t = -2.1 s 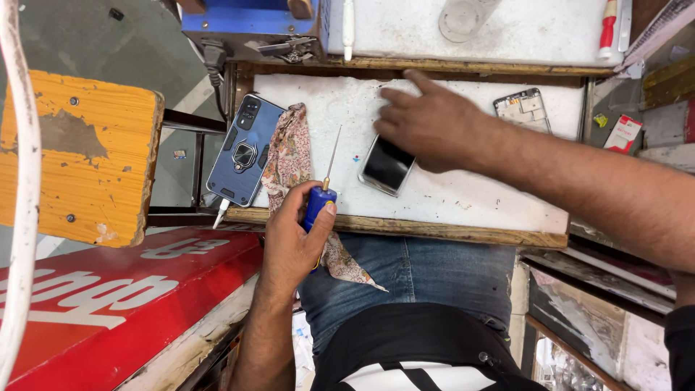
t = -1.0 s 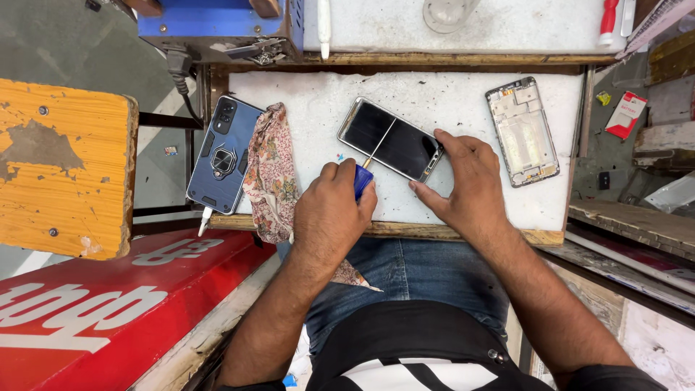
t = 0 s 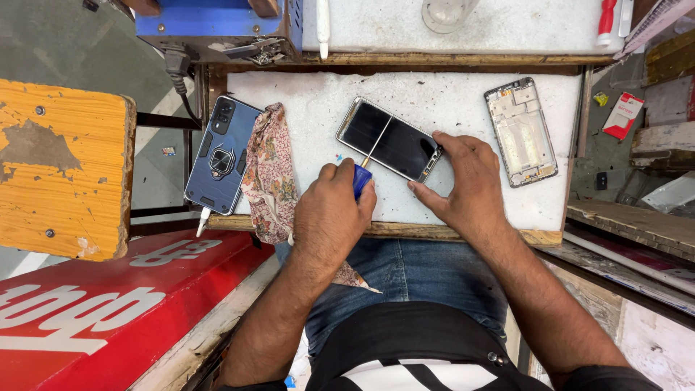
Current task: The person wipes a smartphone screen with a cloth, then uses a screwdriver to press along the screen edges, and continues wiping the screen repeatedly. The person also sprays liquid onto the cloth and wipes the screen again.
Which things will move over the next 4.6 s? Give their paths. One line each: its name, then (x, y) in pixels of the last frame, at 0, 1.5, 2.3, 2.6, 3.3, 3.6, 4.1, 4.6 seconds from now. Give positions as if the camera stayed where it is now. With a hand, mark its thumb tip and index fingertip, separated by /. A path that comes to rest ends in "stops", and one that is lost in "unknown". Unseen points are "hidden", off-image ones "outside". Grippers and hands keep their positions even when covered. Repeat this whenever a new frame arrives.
blue electric screwdriver tool: (358, 180) (362, 181) (346, 173) (344, 173) (336, 171) stops
left hand: (372, 185)/(347, 165) (372, 183)/(347, 164) (358, 177)/(334, 159) (356, 175)/(332, 157) (350, 173)/(325, 155) stops
right hand: (414, 187)/(438, 134) (414, 186)/(437, 135) (412, 188)/(430, 140) (412, 189)/(430, 147) (412, 189)/(432, 154) stops

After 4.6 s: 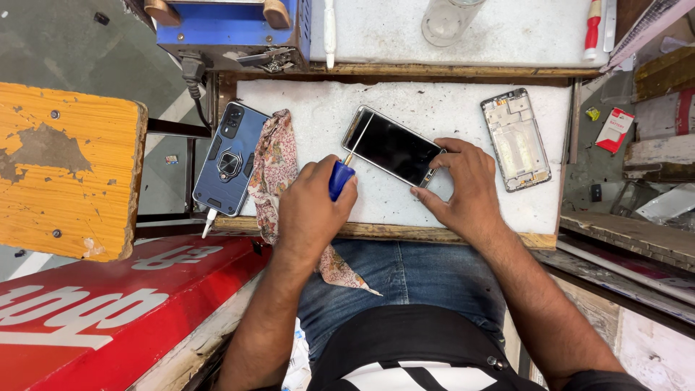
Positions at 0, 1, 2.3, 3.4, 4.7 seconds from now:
blue electric screwdriver tool: (339, 178) (328, 199) (341, 154) (338, 155) (337, 158)
left hand: (352, 180)/(333, 159) (338, 191)/(335, 171) (351, 164)/(337, 129) (348, 164)/(333, 132) (349, 166)/(332, 137)
right hand: (415, 192)/(433, 162) (374, 152)/(380, 89) (385, 125)/(376, 110) stops

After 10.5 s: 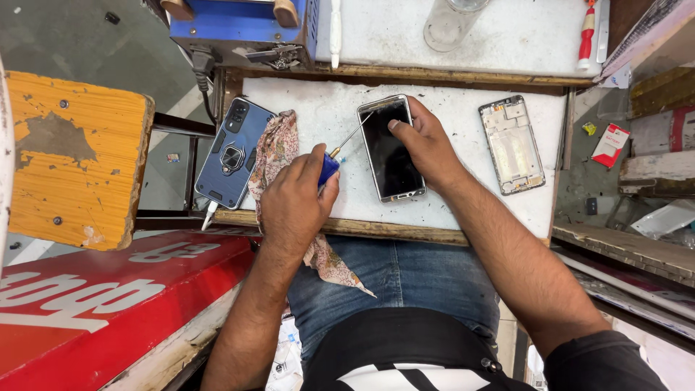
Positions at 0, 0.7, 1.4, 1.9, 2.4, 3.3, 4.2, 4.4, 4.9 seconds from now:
black smartphone screen with silver rim: (391, 149) (391, 148) (390, 149) (390, 150) (390, 150) (401, 161) stops
blue electric screwdriver tool: (327, 167) (330, 165) (331, 162) (336, 159) (337, 158) (339, 195) (391, 257) (391, 245) (437, 263)
left hand: (337, 173)/(319, 145) (340, 172)/(322, 144) (343, 169)/(325, 141) (345, 167)/(329, 136) (348, 165)/(332, 135) (351, 200)/(342, 168) (394, 257)/(410, 239) (392, 245)/(406, 224) (439, 282)/(448, 244)
right hand: (392, 124)/(382, 105) (390, 124)/(381, 108) (389, 124)/(380, 111) (388, 125)/(377, 112) (387, 127)/(377, 114) (385, 148)/(375, 118) outside/(677, 179) (578, 183)/(563, 191) (500, 241)/(481, 239)

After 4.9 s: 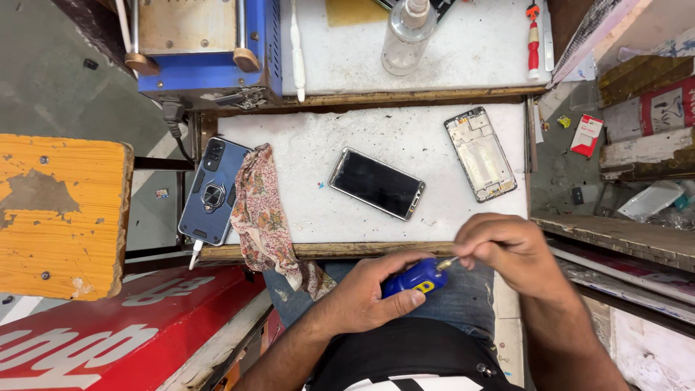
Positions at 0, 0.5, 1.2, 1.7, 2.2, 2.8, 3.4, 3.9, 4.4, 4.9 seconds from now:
blue electric screwdriver tool: (418, 279) (574, 21) (516, 13) stops
floral patterned cloth: (262, 216) (262, 216) (278, 248) (312, 248) (343, 168) (365, 112) (366, 111) (349, 120) outside (351, 273)
left hand: (422, 297)/(430, 257) (319, 227)/(305, 197) (273, 144)/(267, 140) (333, 174)/(336, 158) unknown
right hand: (480, 249)/(462, 248) (577, 87)/(568, 94) (483, 109)/(486, 94) (341, 183)/(341, 173) (373, 39)/outside (365, 48)/outside (363, 44)/outside (363, 42)/outside (439, 167)/(453, 127) (433, 205)/(439, 165)

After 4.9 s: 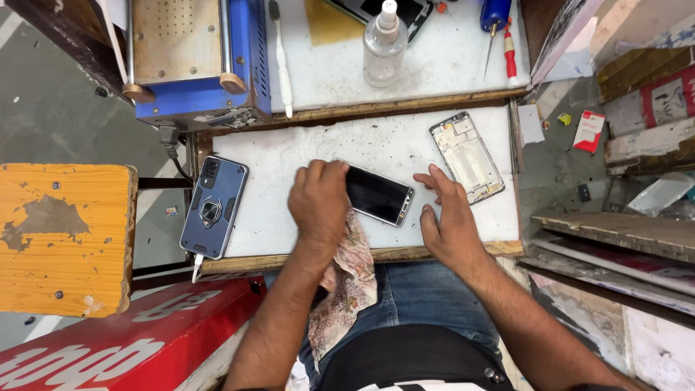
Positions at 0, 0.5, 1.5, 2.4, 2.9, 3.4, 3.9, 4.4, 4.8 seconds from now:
floral patterned cloth: (345, 277) (353, 289) (360, 293) (341, 284) (341, 287) (343, 291) (316, 286) stops
left hand: (358, 182)/(363, 174) (372, 184)/(372, 179) (394, 202)/(400, 191) (331, 191)/(332, 182) (329, 193)/(331, 182) (339, 216)/(340, 203) (365, 223)/(367, 210) (372, 230)/(376, 217) (374, 234)/(379, 223)
right hand: (433, 208)/(435, 167) (406, 227)/(419, 175) (400, 229)/(419, 173) (398, 231)/(415, 174) (398, 233)/(413, 179) (399, 236)/(412, 182) (410, 231)/(411, 180) (421, 217)/(412, 174) (422, 216)/(412, 173)

